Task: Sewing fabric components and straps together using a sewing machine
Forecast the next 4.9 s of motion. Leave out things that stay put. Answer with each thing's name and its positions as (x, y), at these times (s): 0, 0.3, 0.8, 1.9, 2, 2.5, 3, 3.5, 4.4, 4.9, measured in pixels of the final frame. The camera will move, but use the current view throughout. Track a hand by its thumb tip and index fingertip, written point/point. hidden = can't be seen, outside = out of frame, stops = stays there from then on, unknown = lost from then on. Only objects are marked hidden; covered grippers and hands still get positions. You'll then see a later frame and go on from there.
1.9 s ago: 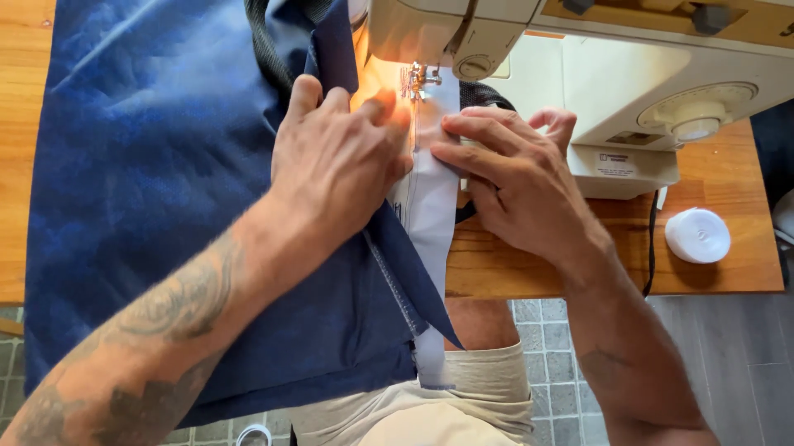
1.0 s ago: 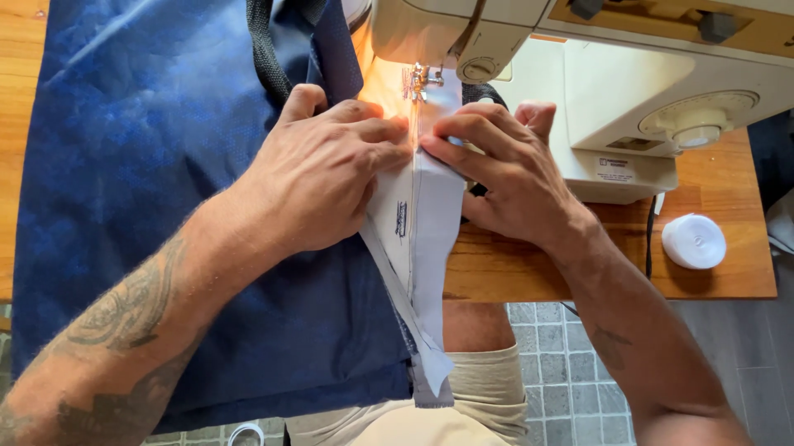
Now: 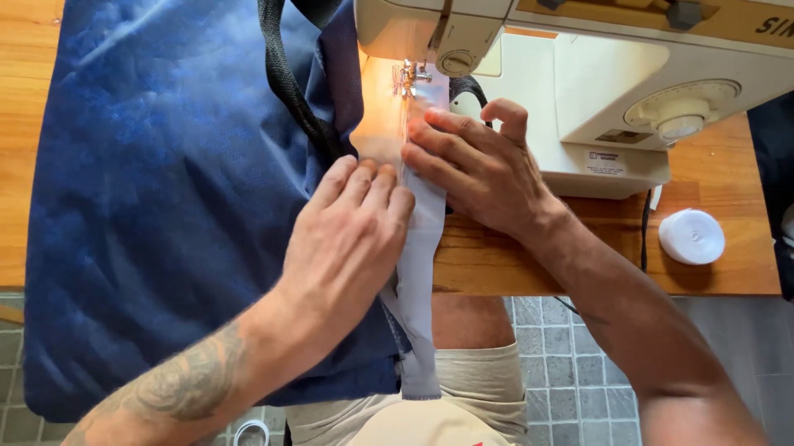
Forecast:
navy fabric bag with white lining and black straps: (236, 204) (205, 183) (272, 203) (268, 207) (268, 207) (258, 205) (261, 206) (265, 207) (269, 204) (268, 197)
left hand: (393, 210)/(398, 188) (360, 119)/(369, 104) (379, 81)/(385, 90) (384, 62)/(390, 61) (377, 66)/(394, 60) (384, 101)/(390, 87) (377, 87)/(378, 85) (382, 85)/(379, 77) (381, 71)/(394, 59) (385, 65)/(381, 48)
right hand: (427, 155)/(408, 153) (436, 153)/(404, 153) (450, 168)/(406, 155) (429, 167)/(399, 144) (436, 171)/(400, 145) (450, 181)/(401, 152) (429, 167)/(397, 144) (456, 171)/(402, 147) (476, 183)/(405, 146) (468, 178)/(399, 134)

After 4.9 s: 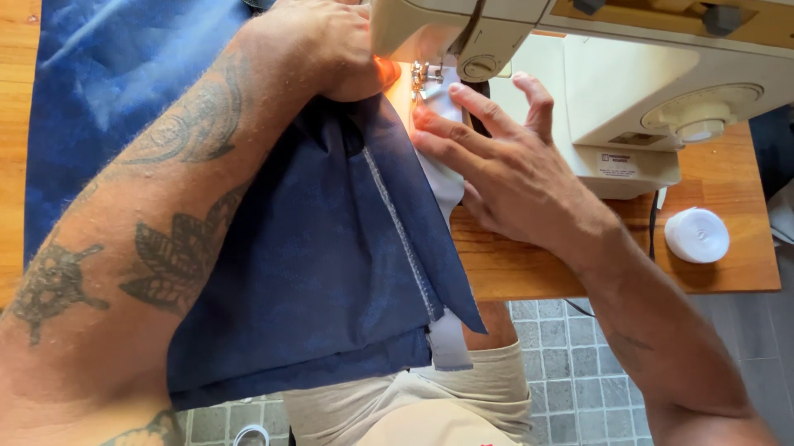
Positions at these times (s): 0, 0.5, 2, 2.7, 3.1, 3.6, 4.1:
navy fabric bag with white lining and black straps: (275, 204) (282, 249) (264, 228) (220, 202) (263, 224) (258, 217) (261, 211)
left hand: (395, 65)/(388, 46) (369, 131)/(369, 138) (444, 413)/(443, 371) (361, 233)/(360, 187) (357, 82)/(376, 25) (408, 119)/(415, 60) (400, 60)/(394, 72)
right hand: (484, 182)/(416, 138) (487, 185)/(422, 158) (510, 184)/(459, 167) (412, 212)/(404, 216) (411, 214)/(403, 218) (409, 217)/(397, 217) (412, 215)/(406, 218)

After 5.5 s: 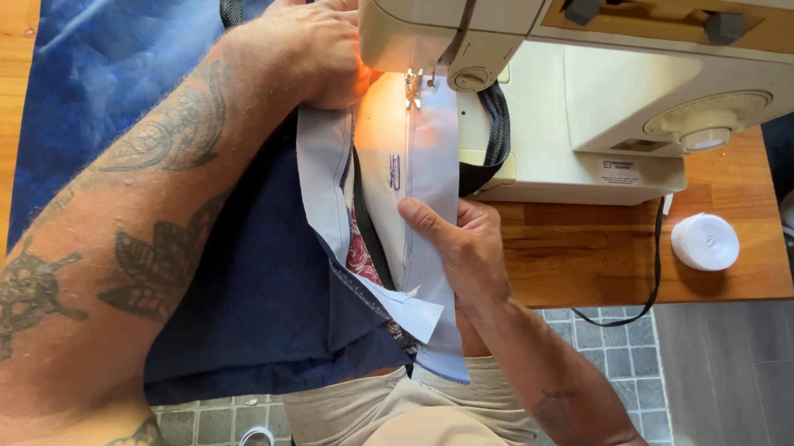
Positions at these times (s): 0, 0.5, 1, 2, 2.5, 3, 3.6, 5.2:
navy fabric bag with white lining and black straps: (258, 211) (257, 222) (272, 217) (263, 217) (262, 215) (263, 216) (257, 213) (274, 198)
left hand: (392, 66)/(392, 50) (388, 93)/(361, 67) (419, 153)/(400, 75) (402, 129)/(397, 83) (392, 107)/(392, 93) (384, 98)/(392, 97) (381, 94)/(364, 102) (330, 16)/(329, 20)
right hand: (406, 205)/(402, 208) (424, 205)/(420, 228) (397, 279)/(393, 213) (443, 173)/(413, 166) (444, 174)/(412, 165) (437, 174)/(413, 164) (425, 168)/(412, 155) (435, 167)/(408, 158)

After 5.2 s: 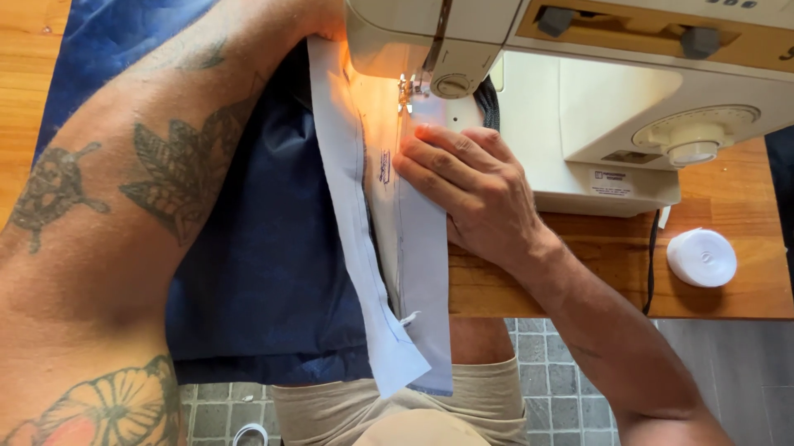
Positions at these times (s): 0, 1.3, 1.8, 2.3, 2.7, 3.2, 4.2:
navy fabric bag with white lining and black straps: (267, 198) (272, 207) (269, 207) (242, 216) (237, 222) (236, 219) (264, 226)
right hand: (421, 173)/(395, 163) (432, 179)/(398, 167) (433, 182)/(398, 169) (399, 195)/(345, 167) (383, 203)/(336, 185) (404, 195)/(361, 147) (431, 188)/(412, 138)

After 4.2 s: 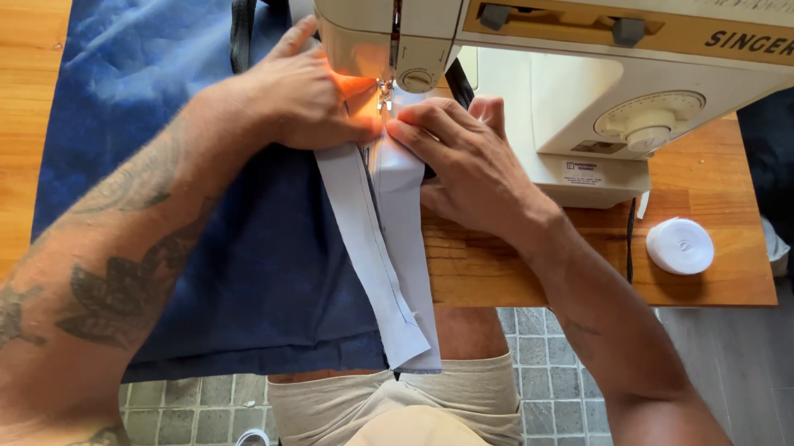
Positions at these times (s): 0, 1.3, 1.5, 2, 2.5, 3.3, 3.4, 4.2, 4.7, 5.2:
left hand: (382, 129)/(377, 91) (396, 156)/(395, 80) (397, 159)/(374, 98) (396, 153)/(394, 77) (396, 152)/(373, 99) (398, 152)/(374, 94) (397, 153)/(382, 85) (374, 141)/(374, 90) (377, 136)/(374, 88) (377, 135)/(391, 72)
right hand: (409, 172)/(389, 125) (427, 195)/(391, 141) (437, 181)/(399, 151) (442, 172)/(407, 132) (473, 84)/(493, 85) (422, 123)/(406, 102) (407, 133)/(396, 107) (432, 189)/(383, 130) (426, 179)/(382, 128) (431, 191)/(382, 131)

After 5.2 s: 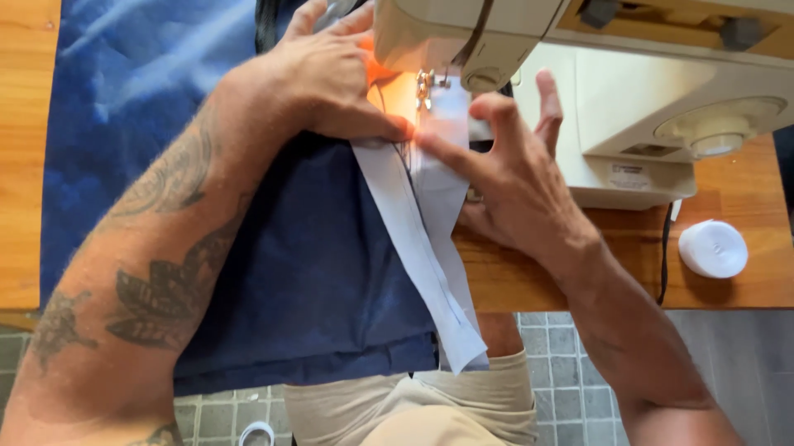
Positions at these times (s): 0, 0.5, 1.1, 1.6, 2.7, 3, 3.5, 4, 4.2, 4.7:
left hand: (416, 141)/(426, 72) (411, 142)/(405, 110) (405, 138)/(390, 128) (400, 134)/(414, 106) (394, 126)/(412, 108) (394, 129)/(412, 107) (392, 134)/(413, 98) (400, 147)/(407, 90) (400, 146)/(406, 94) (399, 148)/(397, 114)
right hand: (468, 201)/(425, 138) (472, 197)/(427, 143) (470, 192)/(428, 142) (458, 182)/(428, 141) (466, 79)/(488, 96) (477, 89)/(496, 100) (503, 135)/(517, 137) (504, 103)/(521, 93) (505, 101)/(522, 87) (488, 124)/(477, 112)

